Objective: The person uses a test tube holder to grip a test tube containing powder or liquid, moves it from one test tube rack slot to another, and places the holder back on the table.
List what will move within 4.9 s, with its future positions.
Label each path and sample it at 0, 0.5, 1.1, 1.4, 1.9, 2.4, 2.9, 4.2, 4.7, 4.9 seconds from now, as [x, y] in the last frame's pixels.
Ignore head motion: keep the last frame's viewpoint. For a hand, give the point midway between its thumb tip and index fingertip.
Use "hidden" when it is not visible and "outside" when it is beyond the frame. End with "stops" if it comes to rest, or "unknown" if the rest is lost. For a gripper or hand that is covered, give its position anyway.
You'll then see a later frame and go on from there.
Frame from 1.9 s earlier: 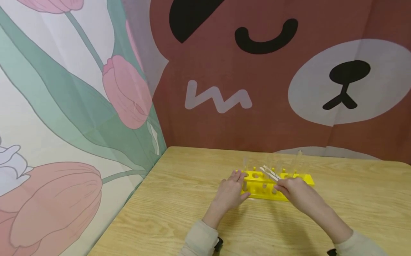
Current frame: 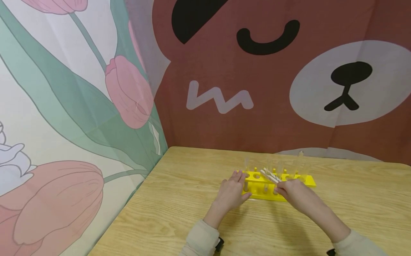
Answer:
wooden test tube holder: [274, 178] [273, 179] [273, 179] [273, 178] [274, 177] [274, 176] [274, 175] [274, 172] [275, 169] [275, 168]
right hand: [279, 195] [279, 196] [279, 195] [278, 194] [279, 192] [279, 192] [280, 192] [280, 189] [280, 184] [280, 184]

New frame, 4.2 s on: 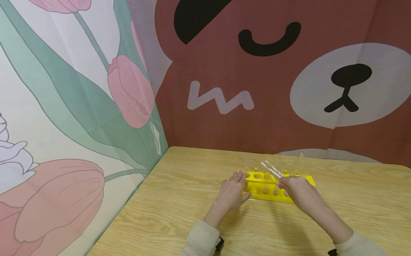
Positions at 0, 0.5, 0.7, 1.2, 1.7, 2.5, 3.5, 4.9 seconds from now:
wooden test tube holder: [275, 172] [276, 169] [276, 168] [276, 167] [277, 166] [278, 166] [280, 168] [294, 171]
right hand: [281, 189] [281, 184] [280, 184] [280, 183] [280, 183] [281, 182] [283, 186] [296, 184]

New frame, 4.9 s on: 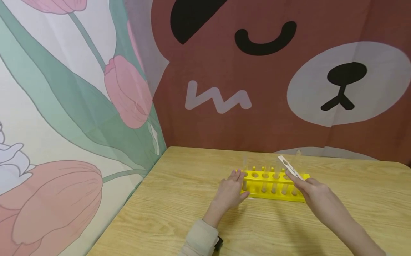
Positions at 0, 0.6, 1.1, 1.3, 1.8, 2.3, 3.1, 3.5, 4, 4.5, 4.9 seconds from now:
wooden test tube holder: [291, 169] [290, 176] [292, 177] [293, 178] [294, 182] [294, 185] [296, 190] [297, 192] [296, 193] [298, 197] [299, 199]
right hand: [293, 182] [298, 187] [302, 192] [302, 194] [303, 197] [305, 202] [308, 209] [308, 211] [308, 212] [310, 215] [311, 216]

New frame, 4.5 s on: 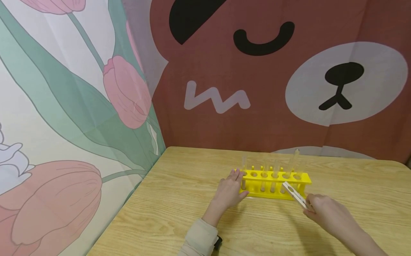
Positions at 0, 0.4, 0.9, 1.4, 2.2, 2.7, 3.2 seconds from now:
wooden test tube holder: [297, 196] [297, 198] [297, 199] [298, 200] [298, 203] [298, 205] [298, 208]
right hand: [308, 213] [309, 215] [309, 215] [310, 217] [310, 220] [311, 222] [312, 224]

